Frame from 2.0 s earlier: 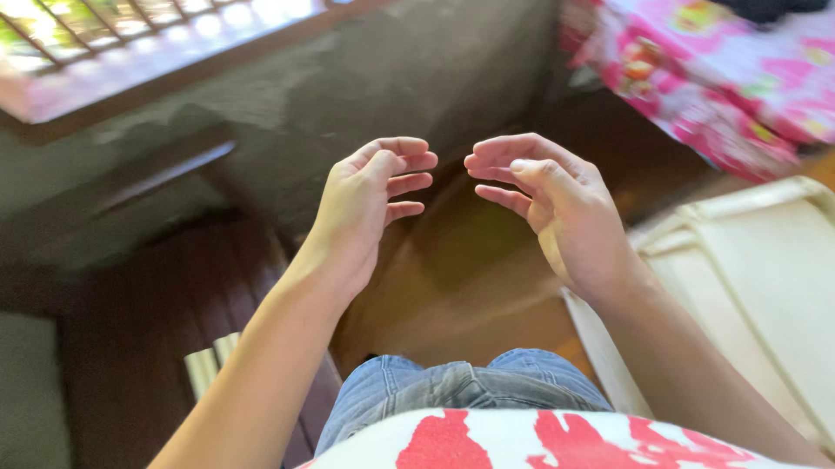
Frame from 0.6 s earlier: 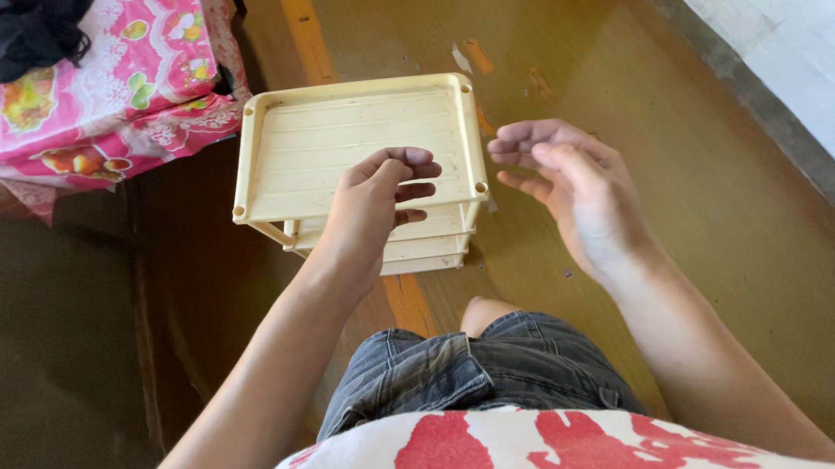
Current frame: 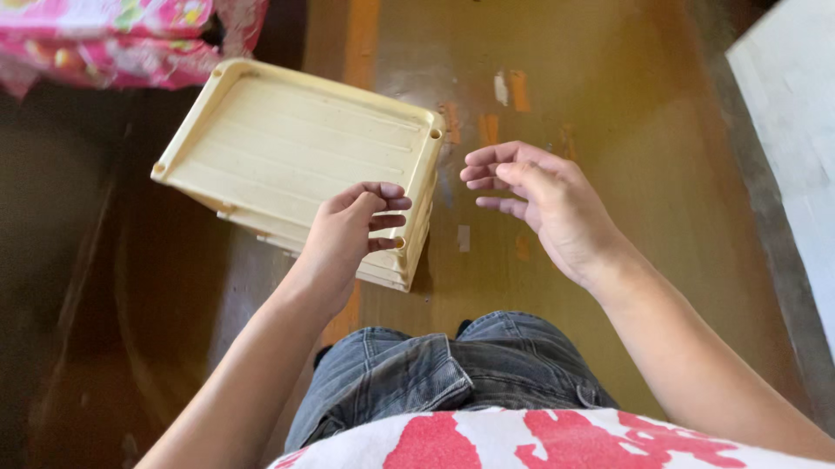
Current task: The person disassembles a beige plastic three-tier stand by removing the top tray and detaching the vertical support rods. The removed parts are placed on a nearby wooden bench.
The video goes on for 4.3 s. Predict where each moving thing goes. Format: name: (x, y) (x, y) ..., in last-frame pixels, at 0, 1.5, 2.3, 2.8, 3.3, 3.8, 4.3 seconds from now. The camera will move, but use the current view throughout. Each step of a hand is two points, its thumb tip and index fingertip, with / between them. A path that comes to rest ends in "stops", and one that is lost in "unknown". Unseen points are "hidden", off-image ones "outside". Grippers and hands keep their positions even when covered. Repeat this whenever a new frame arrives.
beige plastic ribbed tray: (300, 150) (300, 150) (367, 158) (383, 149) (399, 151) (392, 161) (400, 165)
left hand: (376, 199)/(399, 196) (411, 263)/(405, 262) (418, 251)/(423, 257) (429, 242)/(422, 254) (441, 231)/(446, 237) (431, 255)/(435, 258) (452, 285)/(454, 284)
right hand: (507, 168)/(477, 166) (443, 224)/(437, 231) (451, 226)/(446, 234) (460, 248)/(448, 256) (452, 262)/(444, 270) (472, 239)/(464, 242) (521, 179)/(512, 186)

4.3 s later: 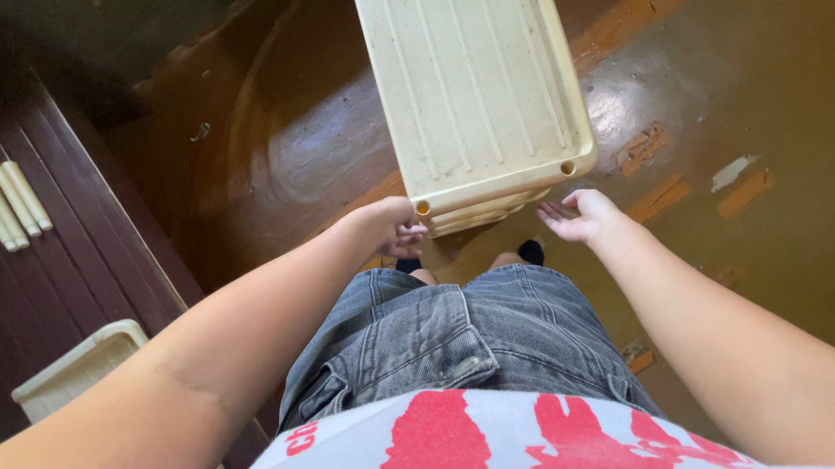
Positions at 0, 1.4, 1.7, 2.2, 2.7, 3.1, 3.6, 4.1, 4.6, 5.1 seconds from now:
beige plastic ribbed tray: (470, 81) (412, 109) (419, 108) (424, 97) (415, 101) (408, 92) (402, 98) (401, 95) (400, 92) (394, 99)
left hand: (411, 224)/(416, 226) (475, 178)/(485, 186) (478, 176)/(488, 184) (484, 166)/(495, 168) (472, 160)/(488, 165) (456, 161)/(470, 164) (416, 199)/(460, 187) (416, 193)/(443, 197) (466, 168)/(464, 169) (458, 183)/(460, 182)
right hand: (566, 202)/(554, 201) (514, 173)/(500, 177) (501, 171)/(488, 184) (485, 168)/(475, 180) (484, 162)/(470, 174) (497, 176)/(477, 169) (472, 153)/(468, 169) (482, 155)/(473, 169) (480, 145)/(468, 162) (498, 159)/(482, 167)

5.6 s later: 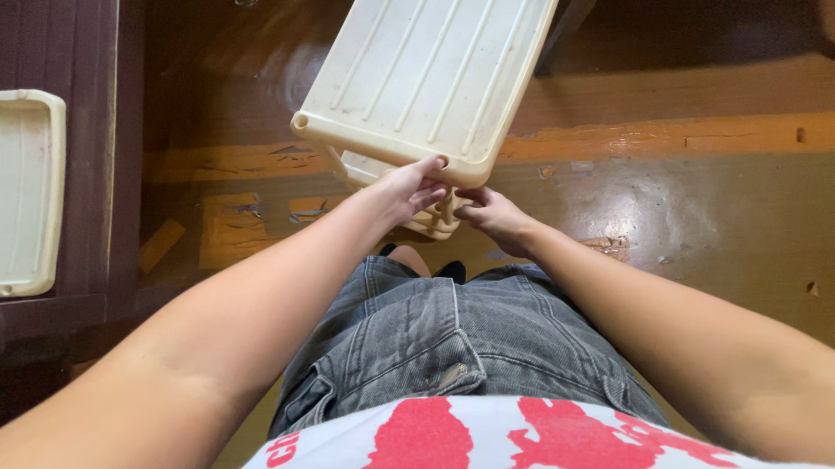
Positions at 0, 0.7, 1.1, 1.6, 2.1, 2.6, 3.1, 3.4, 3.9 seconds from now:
beige plastic ribbed tray: (431, 59) (454, 37) (451, 33) (444, 38) (439, 40) (443, 47) (460, 37) stops
beige plastic support rod: (449, 207) (486, 199) (486, 197) (488, 204) (489, 198) (479, 196) (501, 200) (504, 209) hidden
left hand: (439, 161)/(444, 164) (471, 120)/(471, 136) (473, 114)/(472, 137) (476, 124)/(476, 154) (475, 127)/(477, 158) (468, 131)/(468, 160) (493, 126)/(492, 154) (495, 137)/(491, 161) (498, 123)/(502, 159)
right hand: (458, 209)/(451, 192) (469, 147)/(465, 153) (467, 153)/(464, 161) (463, 166)/(463, 170) (468, 170)/(470, 170) (473, 169)/(470, 167) (487, 153)/(484, 160) (489, 166)/(487, 170) (501, 151)/(504, 146)

